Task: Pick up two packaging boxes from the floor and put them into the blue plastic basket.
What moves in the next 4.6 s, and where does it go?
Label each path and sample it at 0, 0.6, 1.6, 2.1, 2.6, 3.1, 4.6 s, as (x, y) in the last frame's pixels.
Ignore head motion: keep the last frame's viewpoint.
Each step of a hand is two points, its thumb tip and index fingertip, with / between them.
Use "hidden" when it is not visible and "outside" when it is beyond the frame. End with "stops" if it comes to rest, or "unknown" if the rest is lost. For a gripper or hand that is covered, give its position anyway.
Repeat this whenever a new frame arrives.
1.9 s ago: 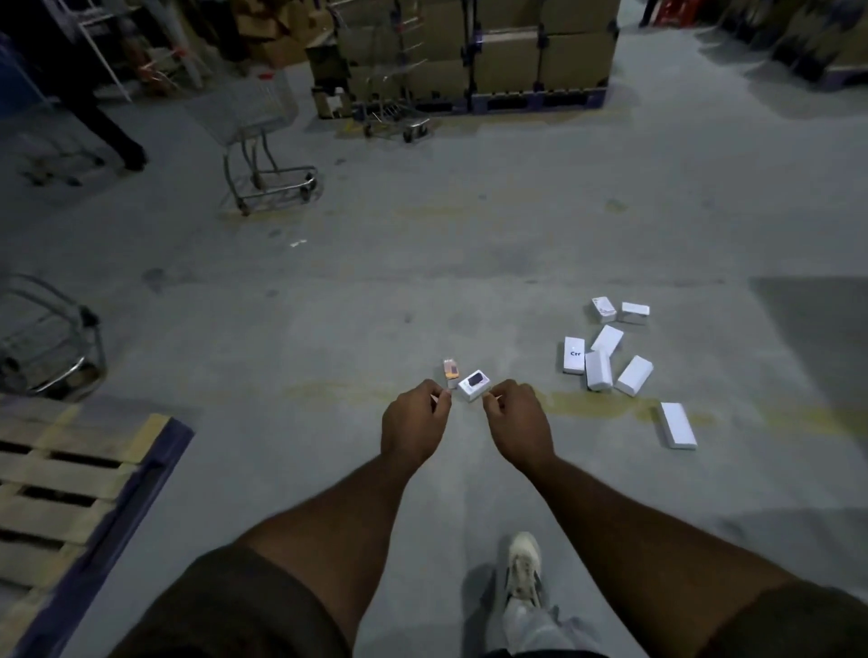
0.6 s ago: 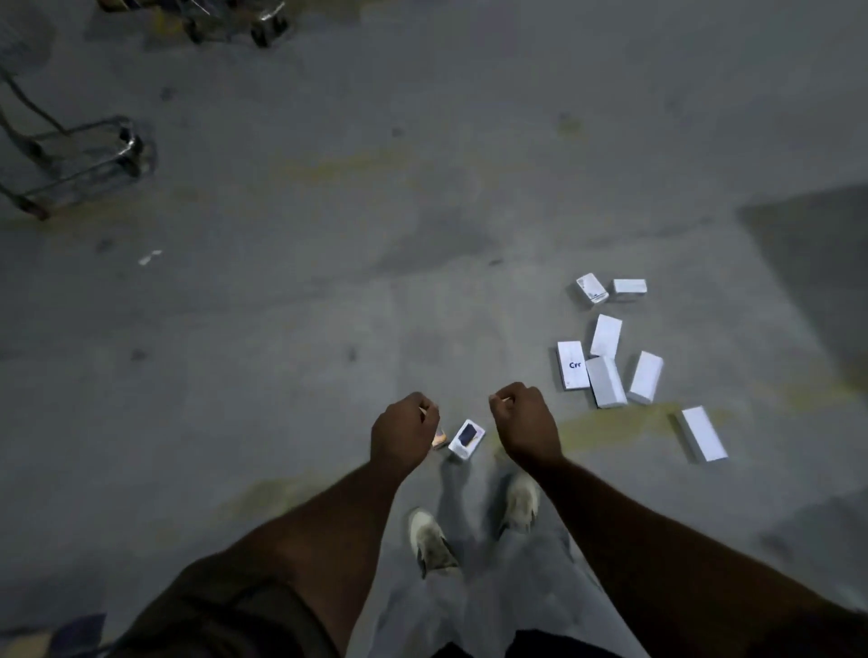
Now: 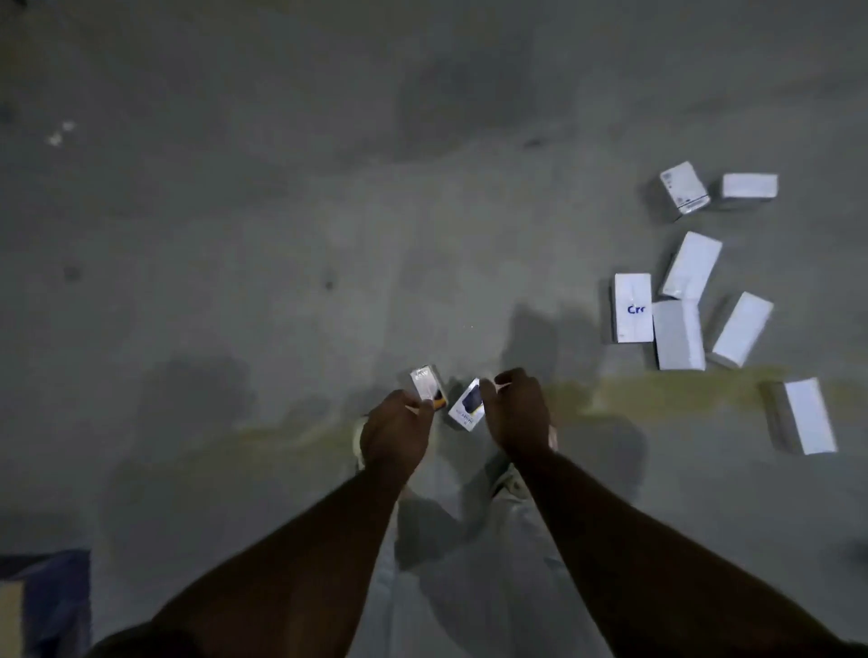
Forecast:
white and brown 65W charger box: (429, 387) (425, 376) (532, 350) (650, 288) (775, 217) outside hidden
white Halley power bank box: (469, 404) (468, 403) (593, 356) (732, 304) (858, 267) outside hidden
left hand: (426, 397)/(418, 405) (447, 379)/(410, 378) (530, 324)/(532, 343) (679, 257)/(653, 282) outside/(809, 225) unknown
right hand: (487, 382)/(498, 384) (468, 374)/(490, 383) (589, 312)/(544, 330) (767, 260)/(699, 270) outside/(867, 222) unknown

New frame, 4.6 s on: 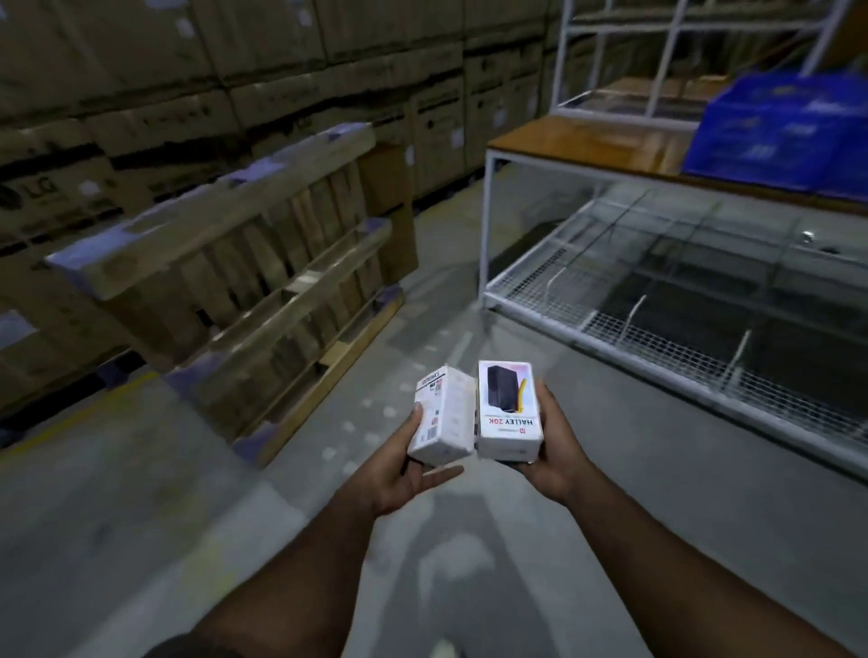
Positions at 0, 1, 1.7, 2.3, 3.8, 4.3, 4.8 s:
white and brown 65W charger box: (443, 415) (644, 241) (736, 148) (785, 63) (740, 104) (740, 104) hidden
white Halley power bank box: (509, 410) (695, 251) (778, 153) (816, 70) (785, 120) (785, 120) hidden
left hand: (425, 408)/(449, 415) (654, 226)/(657, 249) (740, 126)/(736, 152) (792, 52)/(764, 67) (727, 89)/(721, 96) (641, 130)/(645, 135) (547, 235)/(559, 238)
right hand: (529, 377)/(493, 383) (715, 237)/(683, 242) (786, 147)/(765, 155) (824, 66)/(831, 64) (740, 88)/(739, 93) (660, 118)/(667, 125) (558, 208)/(570, 215)

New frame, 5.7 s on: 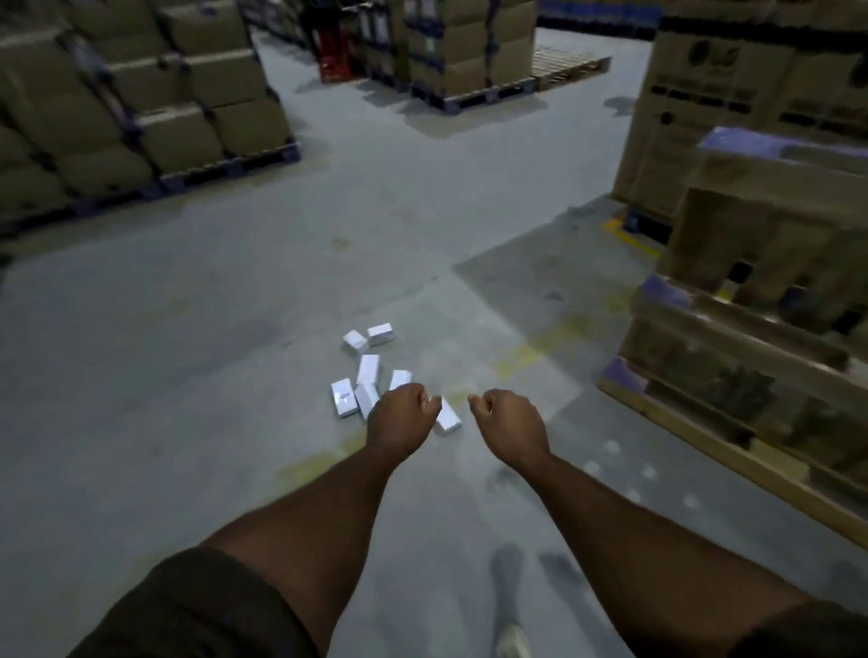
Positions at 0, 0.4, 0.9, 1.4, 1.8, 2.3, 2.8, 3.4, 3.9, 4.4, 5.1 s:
white and brown 65W charger box: (355, 341) (355, 341) (355, 341) (355, 341) (355, 341) (355, 341) (355, 341) (355, 341) (353, 338) (359, 317) (363, 295)
white Halley power bank box: (380, 332) (380, 332) (380, 332) (380, 332) (380, 332) (380, 332) (380, 332) (380, 332) (380, 332) (380, 332) (370, 307)
left hand: (434, 395)/(417, 416) (349, 367)/(337, 381) (269, 318)/(254, 327) (240, 271)/(227, 281) (235, 242)/(220, 242) (260, 216)/(247, 211) (290, 218)/(281, 212) (340, 289)/(346, 288) (344, 329)/(345, 327) (363, 316)/(360, 319) (364, 290)/(359, 296)
right hand: (474, 395)/(491, 426) (402, 354)/(412, 372) (305, 305)/(312, 315) (275, 266)/(281, 275) (273, 236)/(276, 245) (291, 222)/(291, 228) (305, 230)/(305, 233) (347, 301)/(356, 301) (351, 344)/(362, 337) (365, 315)/(372, 323) (369, 306)/(371, 309)

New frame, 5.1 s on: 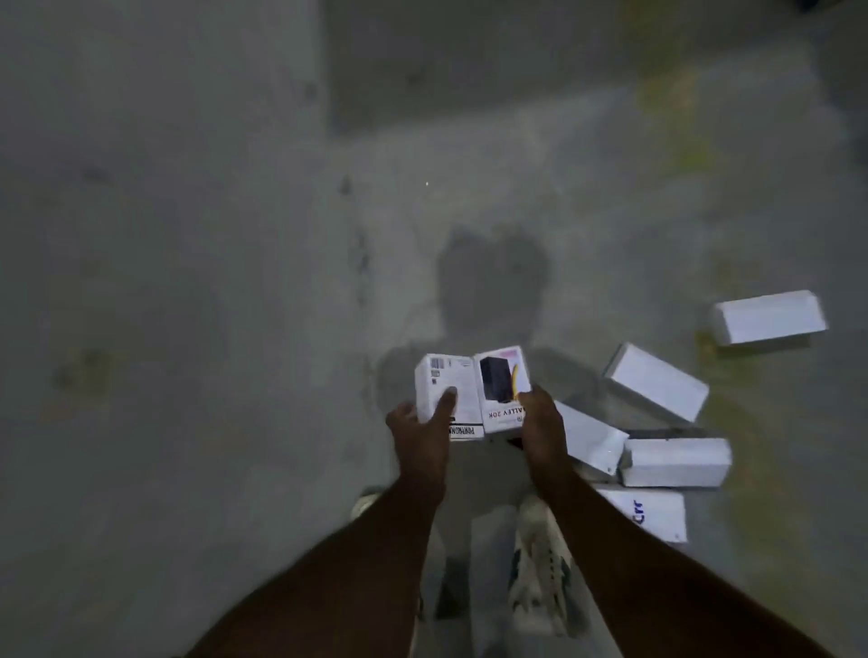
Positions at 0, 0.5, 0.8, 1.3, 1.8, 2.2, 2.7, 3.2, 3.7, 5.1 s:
white and brown 65W charger box: (449, 396) (726, 443) hidden hidden hidden hidden hidden hidden hidden hidden
white Halley power bank box: (503, 389) outside hidden hidden hidden hidden hidden hidden hidden hidden
left hand: (458, 387)/(429, 406) outside/(696, 480) unknown
right hand: (521, 394)/(508, 387) outside unknown

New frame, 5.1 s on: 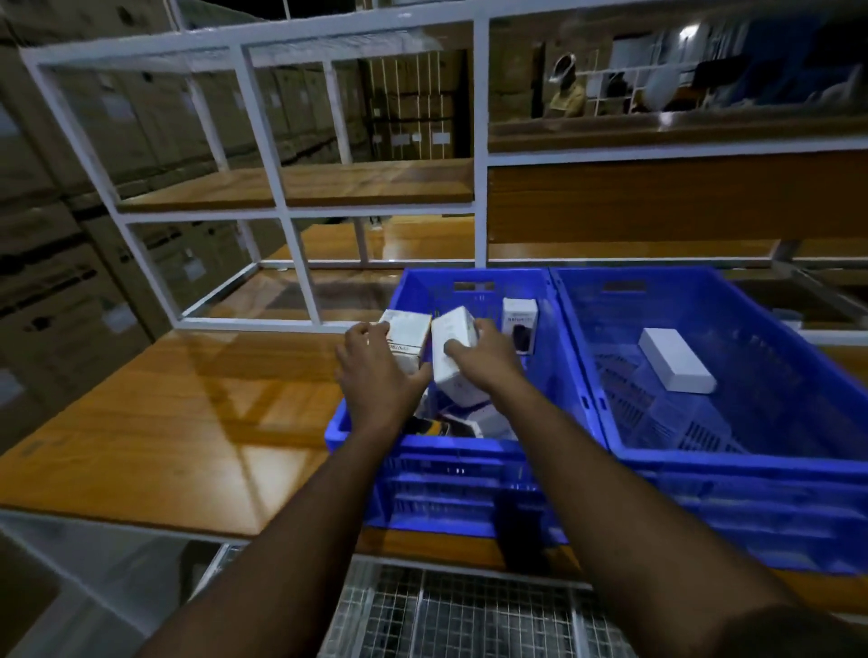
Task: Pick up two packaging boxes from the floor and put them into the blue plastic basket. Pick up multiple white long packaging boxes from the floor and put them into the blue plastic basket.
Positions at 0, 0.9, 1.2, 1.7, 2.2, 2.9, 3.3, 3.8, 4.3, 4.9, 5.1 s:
white and brown 65W charger box: (404, 339) (423, 374) (419, 374) (402, 392) (402, 392) hidden hidden hidden hidden hidden hidden
white Halley power bank box: (457, 355) (444, 367) (440, 371) (431, 379) (420, 389) hidden hidden hidden hidden hidden hidden
left hand: (428, 363)/(387, 330) (433, 388)/(404, 348) (426, 375)/(411, 357) (381, 345)/(377, 342) (252, 413)/(249, 415) outside outside unknown
right hand: (442, 341)/(471, 324) (447, 350)/(457, 367) (453, 363)/(460, 369) (415, 349)/(419, 361) (261, 395)/(267, 397) outside outside unknown

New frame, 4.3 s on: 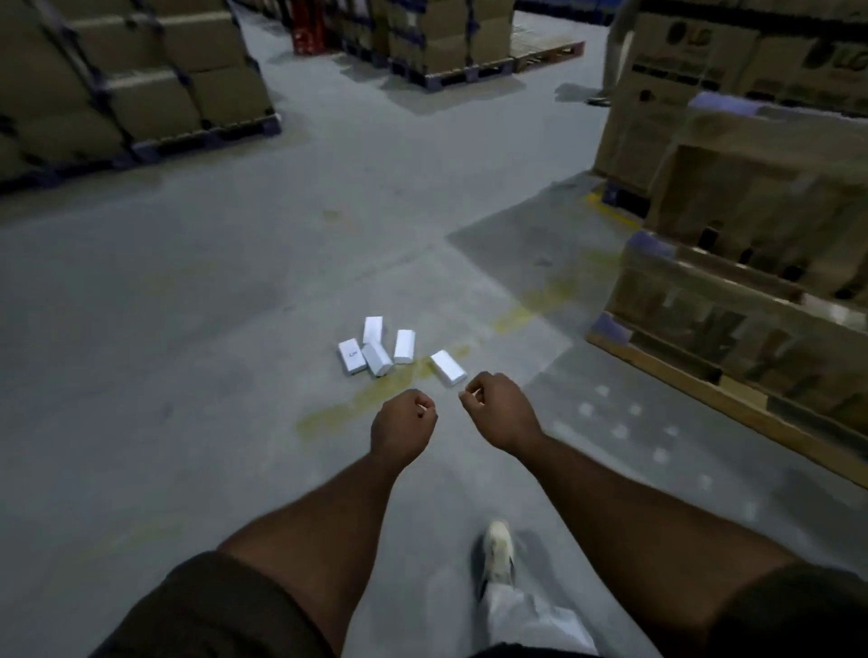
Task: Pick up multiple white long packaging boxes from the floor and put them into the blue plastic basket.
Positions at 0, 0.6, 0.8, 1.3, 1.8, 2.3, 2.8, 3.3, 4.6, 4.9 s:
long plain white box: (377, 358) (377, 358) (377, 358) (377, 358) (377, 358) (377, 358) (373, 361) (375, 361) (363, 350) (364, 342)
left hand: (430, 410)/(432, 411) (364, 310)/(357, 304) (356, 294)/(350, 291) (332, 261)/(323, 256) (342, 263)/(333, 266) (355, 328)/(348, 327) (352, 345)/(349, 342) (358, 347)/(354, 350) (350, 333)/(351, 343) (361, 334)/(360, 344)
right hand: (462, 391)/(468, 393) (398, 302)/(404, 303) (389, 285)/(396, 288) (353, 252)/(361, 255) (363, 264)/(369, 268) (367, 330)/(379, 330) (369, 355)/(384, 351) (363, 360)/(382, 358) (359, 345)/(362, 354) (369, 341)/(365, 346)

